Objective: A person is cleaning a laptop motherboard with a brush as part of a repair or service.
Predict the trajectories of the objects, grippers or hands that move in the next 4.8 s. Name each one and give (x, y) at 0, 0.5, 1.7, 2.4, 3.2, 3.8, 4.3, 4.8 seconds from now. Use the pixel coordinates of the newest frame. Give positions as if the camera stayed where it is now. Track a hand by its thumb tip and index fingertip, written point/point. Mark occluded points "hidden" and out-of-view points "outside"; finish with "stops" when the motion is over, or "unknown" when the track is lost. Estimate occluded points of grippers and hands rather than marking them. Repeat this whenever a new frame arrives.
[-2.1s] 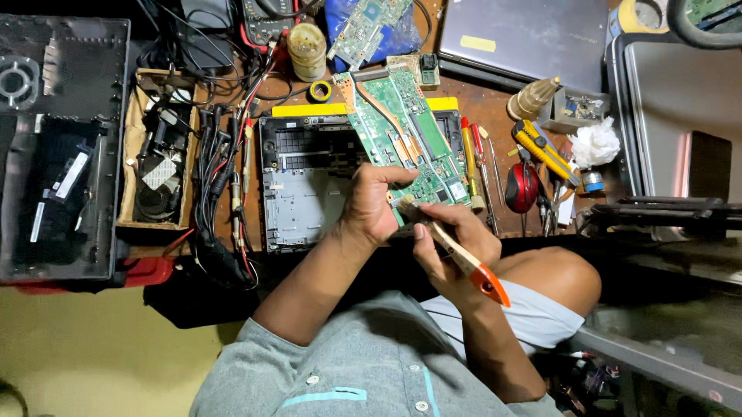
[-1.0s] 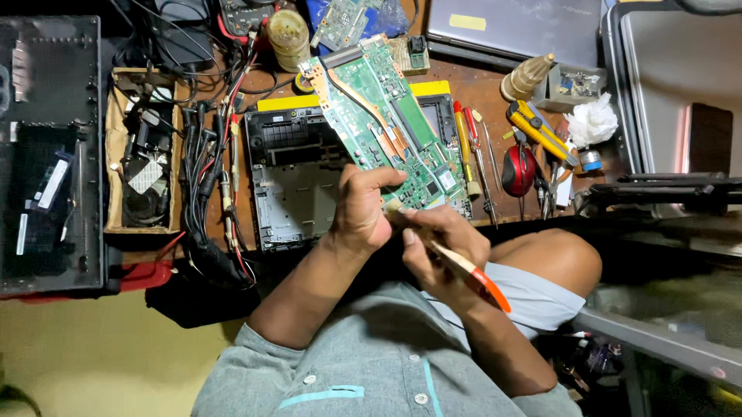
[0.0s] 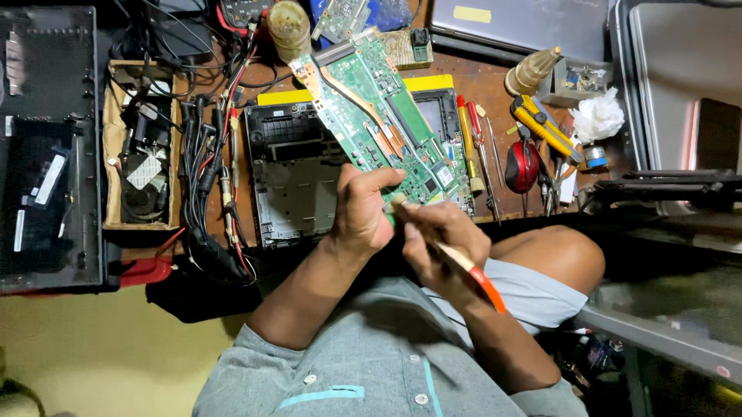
green laptop motherboard: (378, 123) (371, 122) (365, 118) (368, 125) (364, 122) (367, 118) (362, 120) (372, 118)
orange-tipped wooden brush: (452, 254) (457, 245) (454, 246) (442, 258) (452, 249) (429, 287) (497, 216) (488, 199)
left hand: (399, 181)/(385, 168) (390, 186)/(377, 172) (390, 185)/(375, 174) (391, 183)/(373, 176) (387, 183)/(371, 175) (382, 182)/(367, 170) (384, 165)/(375, 150) (373, 168)/(386, 171)
right hand: (411, 222)/(410, 209) (411, 221)/(411, 208) (405, 225)/(402, 226) (398, 230)/(398, 213) (404, 233)/(404, 227) (396, 246)/(394, 236) (463, 202)/(468, 184) (436, 203)/(442, 193)

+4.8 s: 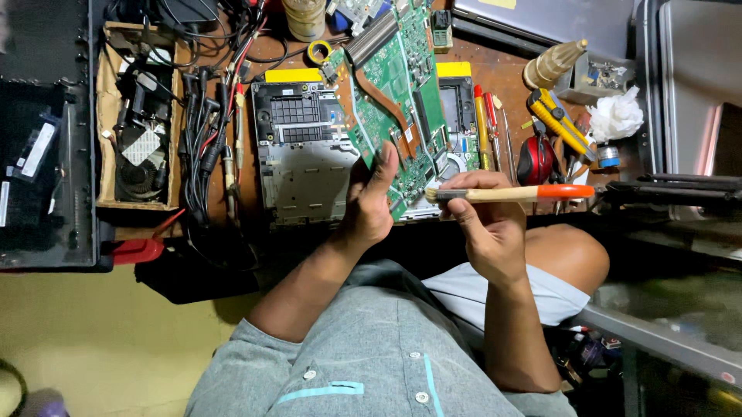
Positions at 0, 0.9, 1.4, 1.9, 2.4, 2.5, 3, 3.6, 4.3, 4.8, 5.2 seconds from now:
orange-tipped wooden brush: (508, 193) (435, 214) (435, 221) (428, 228) (422, 233) (442, 196) (443, 195) (448, 198) (438, 198) (437, 201) (423, 236)
left hand: (386, 155)/(398, 158) (400, 154)/(411, 149) (404, 155)/(409, 129) (398, 145)/(407, 134) (399, 146)/(398, 131) (399, 148)/(400, 139) (388, 150)/(388, 147) (390, 142)/(385, 145) (398, 140)/(389, 140) (400, 135)/(387, 142) (384, 143)/(378, 146)
right hand: (453, 195)/(459, 185) (406, 205)/(406, 207) (408, 209)/(404, 214) (408, 212)/(404, 222) (403, 217)/(400, 218) (408, 206)/(407, 202) (417, 227)/(402, 203) (412, 216)/(404, 216) (407, 202)/(403, 210) (410, 208)/(399, 204) (401, 212)/(399, 214)

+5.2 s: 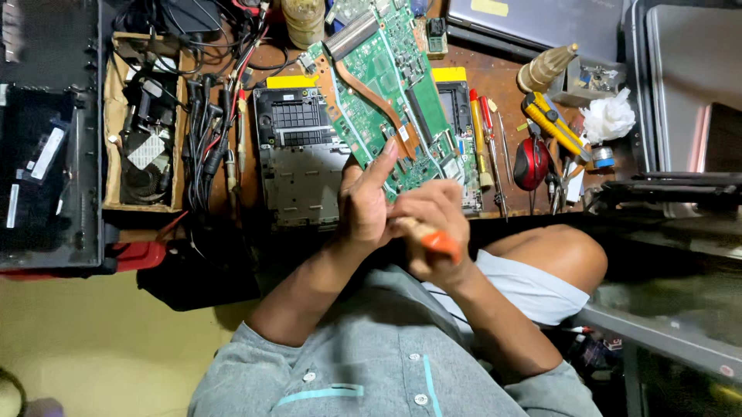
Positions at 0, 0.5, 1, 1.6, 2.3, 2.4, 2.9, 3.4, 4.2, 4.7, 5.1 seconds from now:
green laptop motherboard: (383, 100) (384, 118) (373, 120) (381, 123) (374, 124) (378, 127) (378, 122) (373, 121) (380, 114) (384, 108) (391, 112)
orange-tipped wooden brush: (422, 233) (460, 242) (456, 233) (442, 256) (458, 222) (441, 245) (460, 217) (462, 220) (450, 236) (466, 218) (460, 226)
left hand: (383, 145)/(378, 148) (401, 135)/(380, 131) (378, 152)/(360, 155) (390, 146)/(377, 141) (378, 150)/(363, 149) (377, 153)/(364, 150) (379, 155)/(369, 150) (396, 135)/(376, 138) (387, 153)/(373, 152) (402, 158)/(393, 160) (407, 164)/(398, 142)
right hand: (400, 210)/(398, 212) (419, 219)/(412, 214) (416, 225)/(403, 215) (406, 238)/(396, 222) (425, 221)/(403, 208) (406, 231)/(394, 222) (426, 235)/(400, 209) (421, 215)/(402, 211) (415, 232)/(402, 216) (427, 213)/(413, 200) (425, 200)/(412, 196)

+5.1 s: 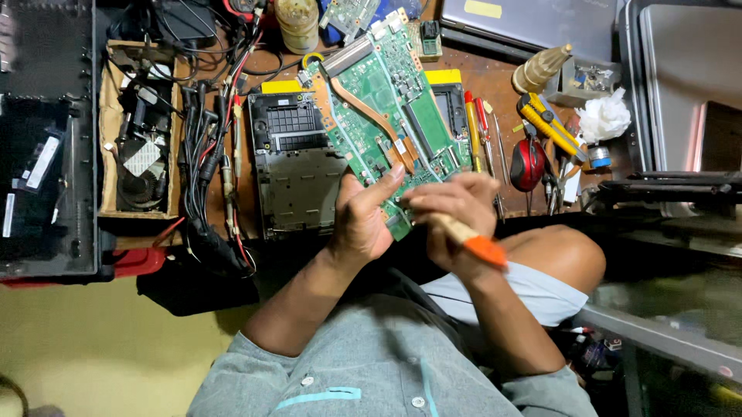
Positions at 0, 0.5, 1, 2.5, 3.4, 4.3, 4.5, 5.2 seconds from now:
green laptop motherboard: (385, 116) (386, 121) (387, 125) (386, 135) (395, 135) (390, 145) (385, 149) (368, 155)
orange-tipped wooden brush: (454, 229) (438, 245) (460, 221) (559, 199) (526, 238) (510, 217) (510, 226) (478, 219)
left hand: (402, 167)/(393, 145) (396, 172)/(374, 175) (393, 179)/(385, 164) (354, 144)/(379, 133) (368, 151)/(399, 142) (400, 177)/(433, 165) (395, 182)/(433, 165) (376, 195)/(428, 176)
right hand: (419, 204)/(407, 200) (430, 214)/(412, 199) (428, 200)/(419, 191) (497, 184)/(509, 173) (457, 217)/(470, 206) (460, 190)/(471, 183) (452, 195)/(463, 188) (436, 196)/(425, 194)

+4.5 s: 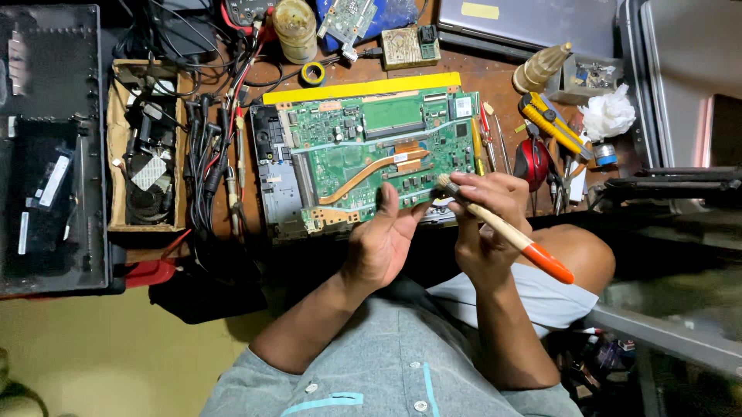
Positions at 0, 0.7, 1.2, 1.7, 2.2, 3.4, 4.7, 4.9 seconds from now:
green laptop motherboard: (380, 155) (364, 162) (367, 169) (367, 168) (371, 172) (361, 167) (360, 156) (367, 145)
orange-tipped wooden brush: (506, 229) (473, 223) (478, 223) (474, 227) (479, 216) (466, 243) (479, 214) (441, 247)
left hand: (392, 188)/(429, 169) (374, 201)/(425, 180) (377, 211)/(433, 192) (394, 223)/(423, 200) (387, 217)/(425, 195) (383, 207)/(439, 193) (393, 194)/(393, 189) (383, 184)/(384, 192)
right hand: (447, 200)/(457, 193) (430, 201)/(420, 199) (427, 202)/(417, 208) (428, 199)/(418, 201) (426, 206)/(417, 203) (424, 216)/(409, 212) (443, 190)/(429, 191) (428, 226)/(409, 214)

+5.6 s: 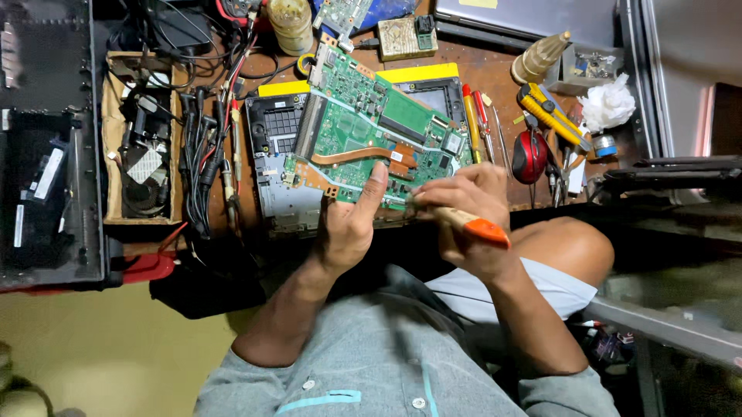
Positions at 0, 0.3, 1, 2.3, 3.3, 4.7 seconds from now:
green laptop motherboard: (373, 133) (374, 133) (361, 112) (368, 121) (374, 140) (378, 143)
orange-tipped wooden brush: (458, 219) (460, 219) (487, 210) (429, 256) (457, 243) (448, 237)
left hand: (382, 168)/(399, 194) (381, 167)/(400, 193) (325, 174)/(323, 162) (351, 196)/(342, 177) (331, 172)/(327, 151) (329, 168)/(337, 147)
right hand: (428, 206)/(416, 211) (431, 209)/(412, 203) (421, 216)/(425, 204) (406, 226)/(392, 224) (411, 241)/(396, 224) (411, 221)/(386, 218)

